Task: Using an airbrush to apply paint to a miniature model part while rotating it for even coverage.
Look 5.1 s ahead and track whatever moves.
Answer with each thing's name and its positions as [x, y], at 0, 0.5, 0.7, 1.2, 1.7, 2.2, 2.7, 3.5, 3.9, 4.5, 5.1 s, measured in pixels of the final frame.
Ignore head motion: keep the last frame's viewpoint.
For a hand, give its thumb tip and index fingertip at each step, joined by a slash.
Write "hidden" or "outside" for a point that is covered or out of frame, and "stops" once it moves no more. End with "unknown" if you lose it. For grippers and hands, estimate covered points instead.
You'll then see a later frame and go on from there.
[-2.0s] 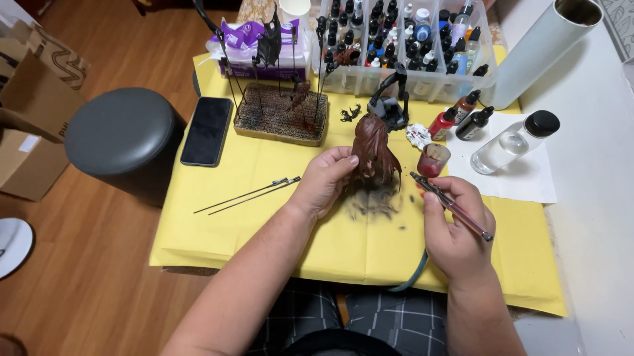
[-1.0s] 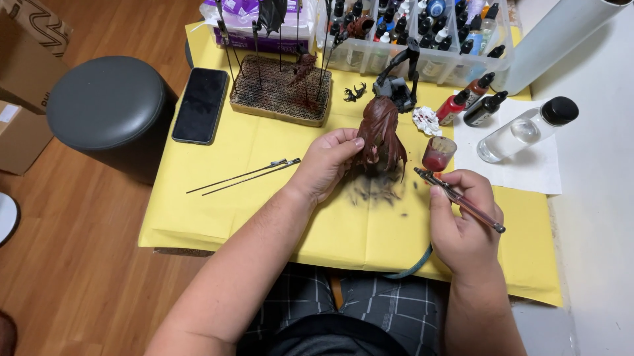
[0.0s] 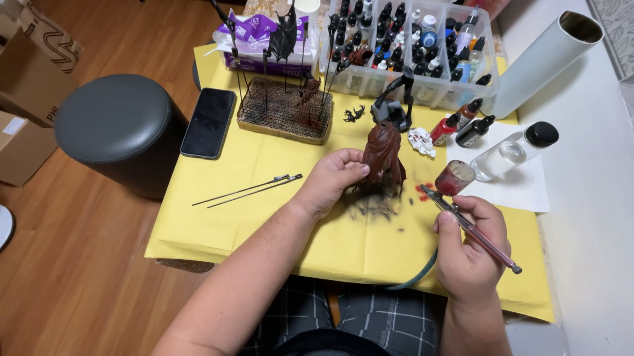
reddish-brown miniature cape figure: [383, 154] [387, 159] [390, 160] [392, 163] [392, 162] [393, 162] [394, 165] [394, 169] [394, 169] [396, 157] [402, 158]
airbrush with paint cup and hose: [462, 221] [467, 215] [470, 209] [458, 201] [454, 200] [450, 201] [467, 209] [461, 208] [459, 208] [476, 223] [470, 223]
left hand: [368, 171]/[369, 161] [372, 175]/[372, 167] [376, 179]/[376, 170] [376, 180]/[376, 174] [377, 180]/[377, 174] [378, 184]/[377, 173] [376, 183]/[378, 175] [375, 182]/[376, 177] [375, 182]/[376, 178] [381, 178]/[381, 169] [382, 178]/[387, 172]
right hand: [448, 215]/[457, 201] [453, 208]/[462, 196] [457, 201]/[469, 188] [442, 193]/[452, 181] [439, 194]/[452, 184] [440, 191]/[448, 185] [453, 199]/[468, 186] [444, 201]/[456, 191] [443, 201]/[455, 191] [464, 219]/[478, 209] [457, 219]/[466, 208]

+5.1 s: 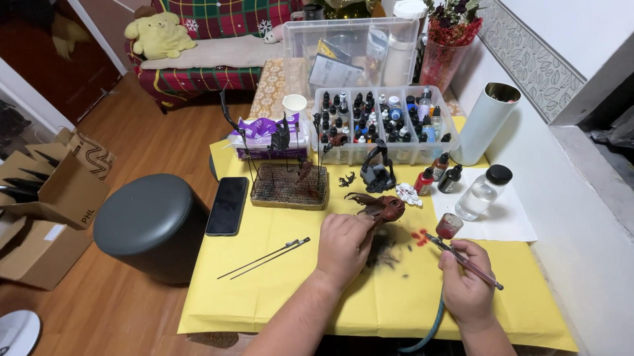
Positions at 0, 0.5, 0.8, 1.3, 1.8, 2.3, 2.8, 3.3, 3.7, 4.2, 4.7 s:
reddish-brown miniature cape figure: [383, 209] [389, 214] [381, 242] [366, 252] [359, 233] [376, 246] [368, 252] [367, 252] [368, 251] [373, 249] [383, 256]
left hand: [371, 228]/[374, 222] [374, 230]/[377, 229] [360, 251]/[365, 252] [350, 269]/[353, 268] [345, 244]/[348, 237] [360, 232]/[368, 231] [355, 222]/[379, 236] [337, 261]/[338, 245] [346, 263]/[346, 241] [349, 239]/[353, 234] [361, 262]/[384, 245]

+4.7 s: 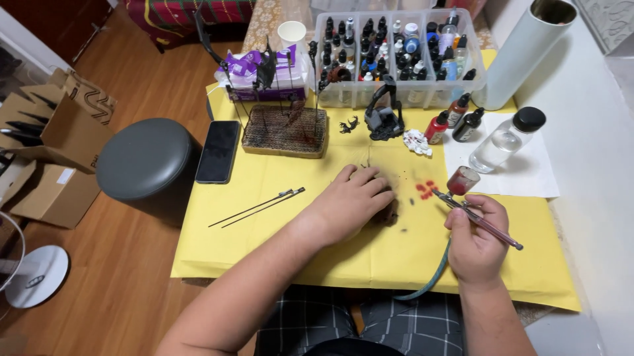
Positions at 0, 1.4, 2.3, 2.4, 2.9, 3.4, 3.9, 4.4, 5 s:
reddish-brown miniature cape figure: [386, 208] [372, 191] stops
airbrush with paint cup and hose: [471, 214] [451, 213] [432, 228] [430, 227] [431, 228] [431, 230] [426, 234] [434, 226] [428, 232]
left hand: [362, 213]/[387, 196] [367, 217]/[354, 183] stops
right hand: [459, 209]/[466, 199] [440, 207]/[443, 195] [424, 221]/[428, 214] [423, 220]/[427, 213] [424, 221]/[431, 216] [422, 223]/[429, 220] [413, 230]/[421, 225] [424, 220]/[430, 211] [419, 224]/[428, 220]

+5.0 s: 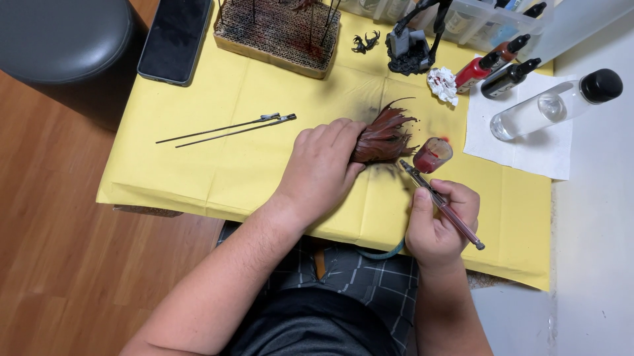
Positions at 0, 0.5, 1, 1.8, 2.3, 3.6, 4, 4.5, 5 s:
airbrush with paint cup and hose: [435, 197] [450, 191] [443, 192] [439, 196] [437, 193] [450, 185] [441, 189] [450, 185] [447, 188]
right hand: [427, 186]/[439, 184] [441, 182]/[448, 172] [434, 182]/[443, 178] [426, 186]/[439, 177] [427, 184]/[437, 180] [440, 177]/[450, 170] [430, 181]/[440, 171] [442, 177]/[448, 166] [436, 179]/[444, 174]

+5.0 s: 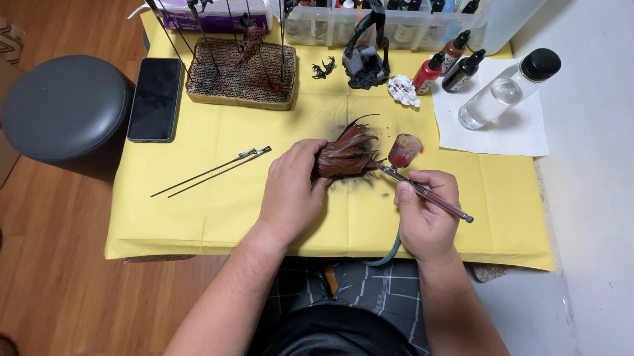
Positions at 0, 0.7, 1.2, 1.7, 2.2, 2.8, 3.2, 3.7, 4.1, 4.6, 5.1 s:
airbrush with paint cup and hose: [418, 188] [431, 189] [424, 184] [419, 190] [419, 184] [417, 190] [415, 186] [437, 181] [459, 194] [441, 192] [439, 191]
left hand: [327, 181]/[325, 141] [330, 180]/[320, 143] [330, 184]/[322, 147] [328, 183]/[323, 144] [320, 174]/[323, 143] [320, 177]/[321, 142] [320, 178]/[322, 142] [327, 180]/[324, 141] [326, 181]/[315, 142] [332, 181]/[320, 147] [332, 181]/[327, 154]
right hand: [406, 182]/[412, 176] [418, 183]/[424, 172] [415, 177]/[419, 168] [409, 185]/[414, 176] [411, 179]/[412, 172] [406, 185]/[411, 176] [404, 182]/[407, 174] [428, 176]/[434, 162] [451, 187]/[461, 180] [432, 187]/[440, 176] [428, 185]/[438, 176]

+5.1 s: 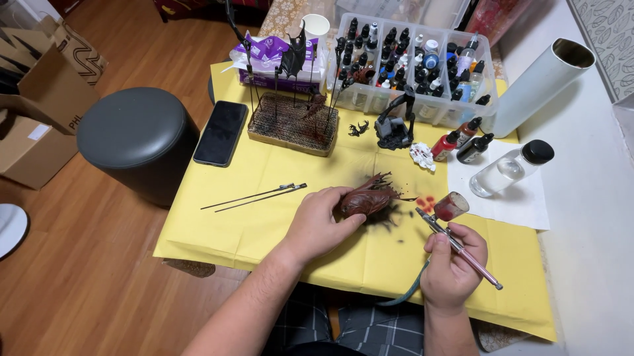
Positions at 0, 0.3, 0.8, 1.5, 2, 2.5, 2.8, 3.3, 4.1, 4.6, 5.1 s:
airbrush with paint cup and hose: [452, 241] [451, 240] [433, 231] [425, 228] [427, 233] [425, 226] [421, 231] [419, 231] [440, 247] [453, 256] [448, 251]
left hand: [361, 218]/[358, 195] [362, 216]/[357, 200] [364, 212]/[350, 211] [364, 212]/[354, 197] [364, 212]/[350, 210] [364, 213]/[354, 198] [364, 213]/[354, 198] [365, 216]/[355, 199] [358, 210]/[354, 204] [352, 200]/[352, 194] [350, 180]/[346, 198]
right hand: [443, 235]/[452, 228] [443, 235]/[451, 228] [421, 226]/[430, 216] [418, 220]/[425, 214] [415, 227]/[425, 214] [417, 217]/[425, 212] [413, 222]/[420, 216] [408, 225]/[415, 214] [432, 241]/[443, 233] [444, 251]/[457, 245] [439, 247]/[451, 241]

